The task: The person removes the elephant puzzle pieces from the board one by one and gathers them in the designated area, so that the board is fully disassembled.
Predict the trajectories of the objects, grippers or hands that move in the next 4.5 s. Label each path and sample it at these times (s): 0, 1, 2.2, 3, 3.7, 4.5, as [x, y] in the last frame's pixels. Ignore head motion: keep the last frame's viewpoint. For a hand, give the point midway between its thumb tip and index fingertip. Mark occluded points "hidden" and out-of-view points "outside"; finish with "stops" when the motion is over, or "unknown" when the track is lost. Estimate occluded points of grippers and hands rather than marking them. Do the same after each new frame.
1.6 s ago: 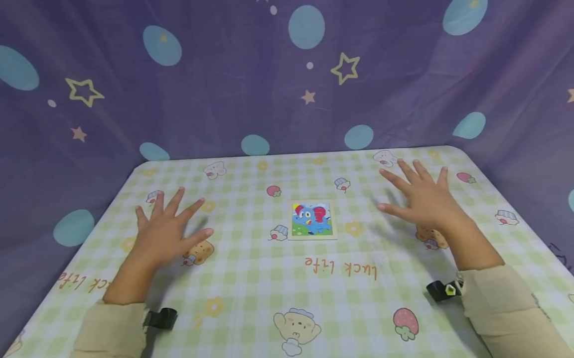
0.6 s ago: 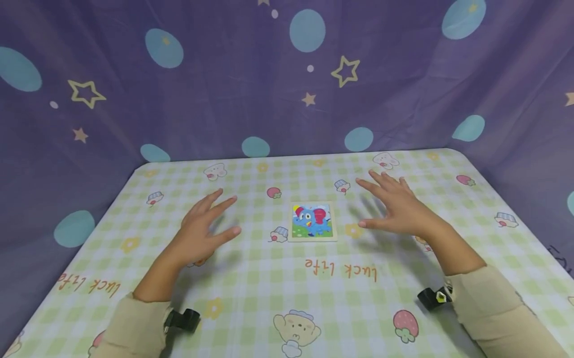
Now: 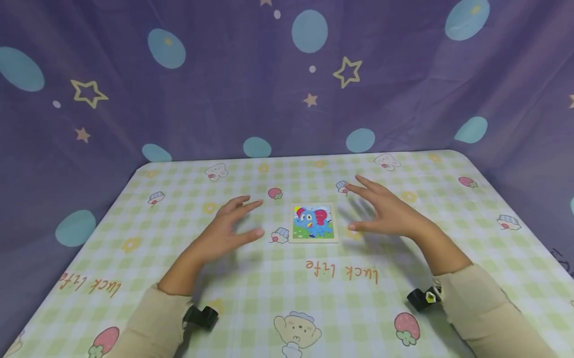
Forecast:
left hand: [256, 217] [296, 223] [308, 221] [313, 220] stops
right hand: [340, 207] [328, 211] [324, 215] stops

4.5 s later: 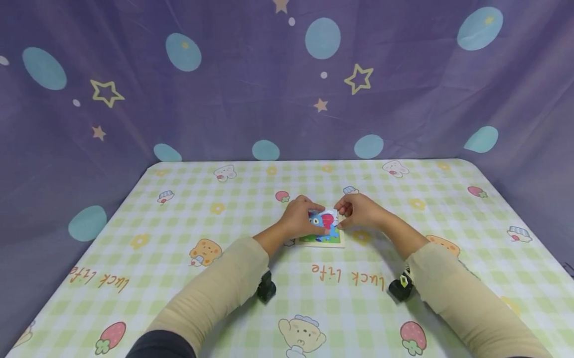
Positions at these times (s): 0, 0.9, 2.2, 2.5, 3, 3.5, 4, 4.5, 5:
white and red corner puzzle piece: [332, 215] [331, 212] [331, 212] [333, 209] [346, 205] [356, 194] stops
right hand: [331, 219] [327, 213] [327, 213] [330, 210] [342, 204] [353, 194] [356, 187] stops

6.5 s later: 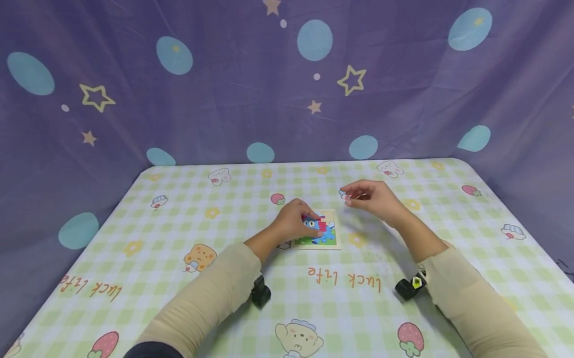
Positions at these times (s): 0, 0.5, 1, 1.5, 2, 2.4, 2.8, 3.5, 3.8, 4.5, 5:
red and blue puzzle piece: [327, 227] [327, 227] [327, 226] [327, 226] [327, 226] [327, 226] [328, 226] [334, 222] [342, 217] [357, 205] [367, 199]
right hand: [337, 196] [330, 212] [323, 223] [322, 228] [322, 228] [321, 229] [322, 231] [328, 224] [335, 220] [350, 207] [360, 201]

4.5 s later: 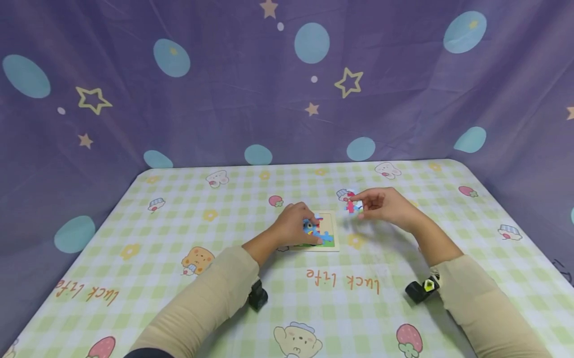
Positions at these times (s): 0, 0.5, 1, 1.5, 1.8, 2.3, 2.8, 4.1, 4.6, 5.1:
red and blue puzzle piece: [355, 207] [365, 200] [372, 195] [375, 190] [373, 189] stops
right hand: [348, 209] [358, 203] [364, 196] [368, 191] [365, 190] [365, 190] [365, 190] [356, 189] [349, 199] [343, 208]

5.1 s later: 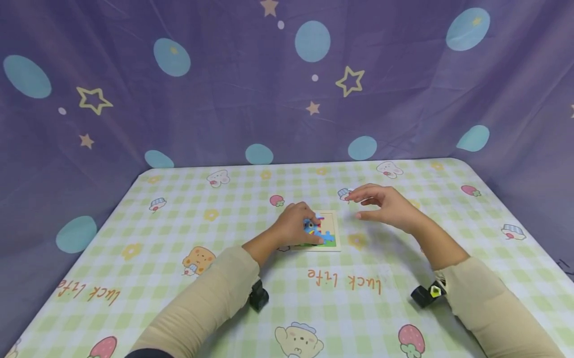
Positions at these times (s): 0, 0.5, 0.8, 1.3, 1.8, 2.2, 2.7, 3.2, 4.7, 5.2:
blue and green corner puzzle piece: [328, 240] [328, 240] [328, 240] [328, 240] [329, 239] [329, 239] [334, 233] [345, 226] [386, 199] [397, 194]
right hand: [344, 208] [334, 223] [326, 231] [323, 238] [323, 238] [323, 237] [330, 230] [340, 224] [381, 194] [391, 188]

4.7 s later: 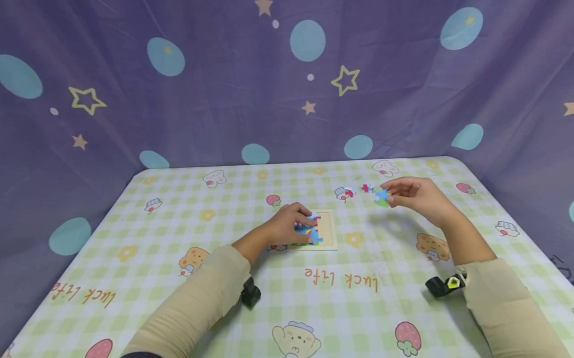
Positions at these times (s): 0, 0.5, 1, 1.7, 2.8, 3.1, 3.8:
blue and green corner puzzle piece: [382, 198] [393, 193] [394, 188] [386, 186] stops
right hand: [377, 193] [387, 187] [389, 181] [383, 182] [385, 181] [382, 180] [372, 184]

